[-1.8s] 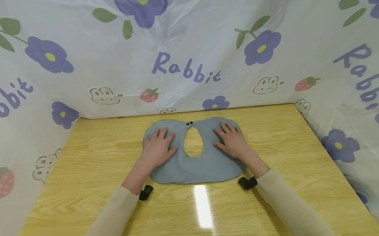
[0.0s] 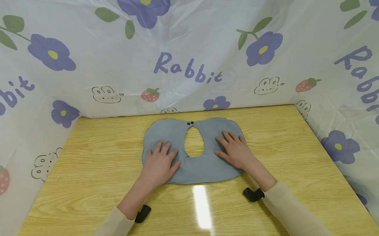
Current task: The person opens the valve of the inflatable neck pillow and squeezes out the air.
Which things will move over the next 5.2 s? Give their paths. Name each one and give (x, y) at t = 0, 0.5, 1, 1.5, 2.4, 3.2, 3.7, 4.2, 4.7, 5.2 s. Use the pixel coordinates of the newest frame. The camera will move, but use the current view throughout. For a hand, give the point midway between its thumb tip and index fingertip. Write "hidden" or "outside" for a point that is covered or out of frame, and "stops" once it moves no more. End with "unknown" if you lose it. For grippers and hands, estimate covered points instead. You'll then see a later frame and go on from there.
left hand: (174, 155) (173, 155) (170, 160) (170, 164) (166, 165) (166, 170) (166, 169) (177, 171) (186, 175) (188, 178)
right hand: (210, 144) (211, 144) (212, 148) (214, 150) (217, 150) unknown

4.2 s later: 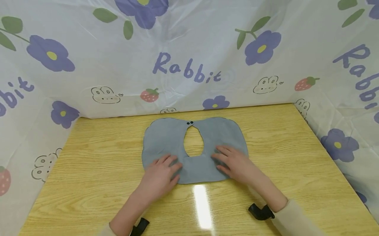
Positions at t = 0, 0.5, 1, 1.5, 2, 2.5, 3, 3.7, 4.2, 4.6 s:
left hand: (176, 170) (186, 175) (187, 177) (187, 178) (187, 172) (180, 138) (177, 125) (176, 129) stops
right hand: (208, 161) (199, 173) (199, 176) (199, 175) (198, 168) (199, 141) (201, 129) (201, 131) unknown

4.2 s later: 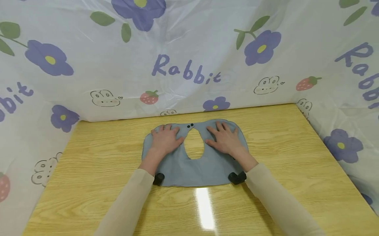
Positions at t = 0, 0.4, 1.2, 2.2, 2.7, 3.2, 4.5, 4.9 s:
left hand: (176, 132) (176, 132) (174, 132) (175, 136) (175, 136) (169, 136) (169, 142) (168, 143)

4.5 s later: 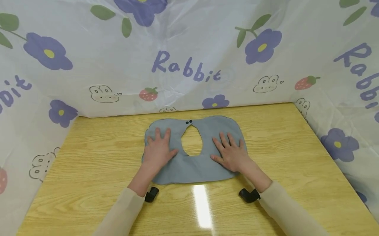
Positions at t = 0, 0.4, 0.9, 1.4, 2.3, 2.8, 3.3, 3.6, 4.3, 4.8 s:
left hand: (168, 139) (167, 140) (173, 160) (176, 168) (182, 169) (187, 171) (186, 172) (186, 172) (186, 172) (184, 167)
right hand: (207, 146) (207, 146) (202, 157) (203, 162) (198, 164) (194, 172) (195, 175) (194, 176) unknown

